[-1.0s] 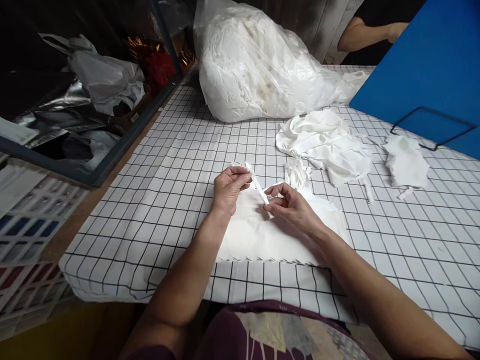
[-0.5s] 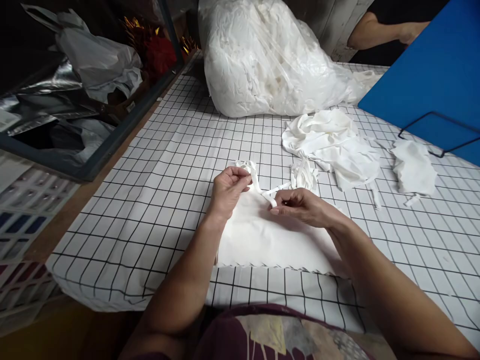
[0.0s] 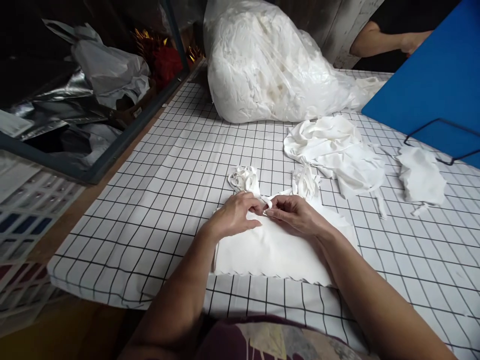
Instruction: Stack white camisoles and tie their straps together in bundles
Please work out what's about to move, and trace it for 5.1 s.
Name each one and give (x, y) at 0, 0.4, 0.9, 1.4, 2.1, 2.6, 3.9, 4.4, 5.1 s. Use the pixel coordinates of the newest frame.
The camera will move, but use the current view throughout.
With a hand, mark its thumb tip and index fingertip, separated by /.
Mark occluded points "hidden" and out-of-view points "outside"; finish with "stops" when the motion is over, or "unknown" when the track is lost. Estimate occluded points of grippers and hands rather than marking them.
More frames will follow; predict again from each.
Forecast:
stack of white camisoles: (274, 246) (275, 244) (275, 245) (275, 246) (273, 244) (296, 244) (286, 236) (292, 241) (277, 239)
left hand: (260, 224)/(260, 218) (261, 221)/(260, 220) (262, 220)/(258, 221) (263, 220)/(252, 220) (258, 213)/(257, 208) (289, 239)/(294, 214) (347, 255)/(350, 229) (347, 255)/(349, 229) (343, 253)/(329, 248)
right hand: (269, 212)/(274, 217) (269, 216)/(272, 217) (269, 218)/(273, 218) (261, 214)/(265, 210) (280, 211)/(278, 204) (330, 208)/(323, 195) (336, 139)/(339, 146) (395, 143)/(381, 140) (245, 170)/(240, 162)

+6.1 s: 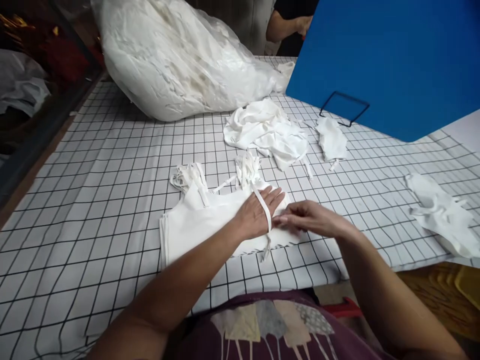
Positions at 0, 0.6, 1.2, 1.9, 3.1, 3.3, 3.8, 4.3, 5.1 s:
stack of white camisoles: (225, 225) (228, 223) (233, 234) (246, 230) (240, 223) (239, 224) (237, 226) (237, 227) (234, 228)
left hand: (282, 217)/(285, 196) (279, 216)/(284, 196) (284, 216)/(285, 196) (288, 199)/(283, 181) (258, 176)/(257, 179) (259, 197)/(256, 193) (258, 202)/(252, 203) stops
right hand: (280, 217)/(289, 225) (268, 232)/(278, 236) (366, 172)/(361, 180) (336, 130)/(325, 118) (261, 172)/(258, 170) (260, 182)/(257, 182) (257, 196)/(256, 196) (257, 197)/(255, 197) (262, 201)/(257, 198)

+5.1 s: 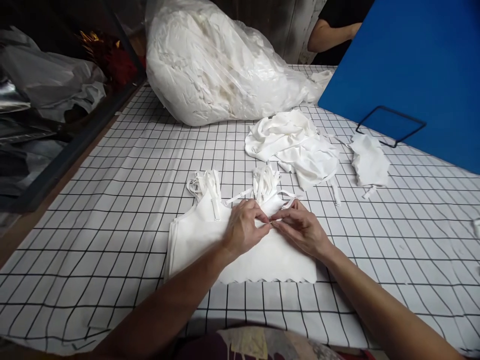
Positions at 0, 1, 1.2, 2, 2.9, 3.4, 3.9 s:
right hand: (276, 224)/(272, 219) (277, 224)/(280, 226) (274, 226)/(276, 227) stops

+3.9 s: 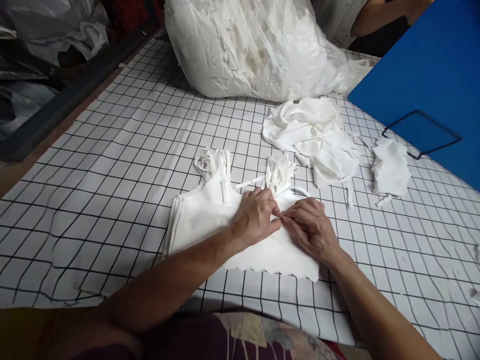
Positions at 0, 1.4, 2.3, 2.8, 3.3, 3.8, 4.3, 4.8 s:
stack of white camisoles: (246, 234) (251, 235) (247, 252) (245, 256) (240, 256) (230, 301) outside (131, 125)
left hand: (278, 218)/(276, 217) (277, 218)/(276, 210) (189, 236)/(169, 221) unknown
right hand: (286, 219)/(283, 220) (289, 165)/(288, 157) (293, 246)/(309, 246) (292, 244)/(301, 249) (290, 245)/(289, 244) (305, 248)/(298, 242) outside (185, 134)/(184, 138)

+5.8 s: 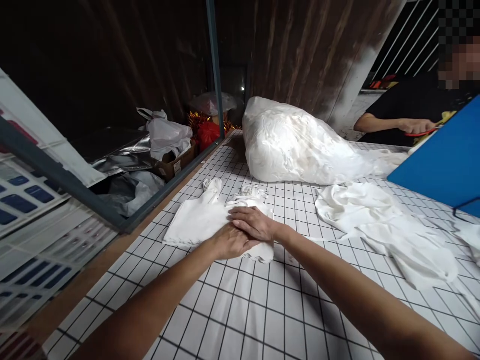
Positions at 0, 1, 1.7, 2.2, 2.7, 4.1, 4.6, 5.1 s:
stack of white camisoles: (217, 222) (225, 231) stops
single white camisole: hidden (418, 294) outside outside outside hidden hidden outside
left hand: (259, 242)/(262, 228) (280, 260)/(286, 243) (381, 345)/(362, 346) (280, 359)/(263, 344) outside unknown

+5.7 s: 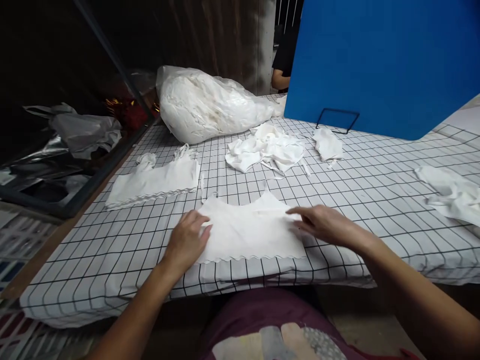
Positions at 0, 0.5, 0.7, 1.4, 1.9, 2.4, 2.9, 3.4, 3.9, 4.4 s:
left hand: (212, 224)/(214, 223) (270, 193)/(273, 193) (271, 192)/(275, 192) (270, 189)/(274, 191) (269, 183)/(269, 187) (269, 191)/(270, 192) (262, 216)/(259, 212) stops
right hand: (292, 222)/(284, 215) (262, 181)/(271, 183) (261, 174)/(264, 178) (283, 200)/(274, 199) (273, 173)/(263, 170) (264, 186)/(263, 187) (267, 204)/(266, 205) (268, 210)/(267, 212) (265, 208)/(266, 212) (263, 206)/(263, 210)

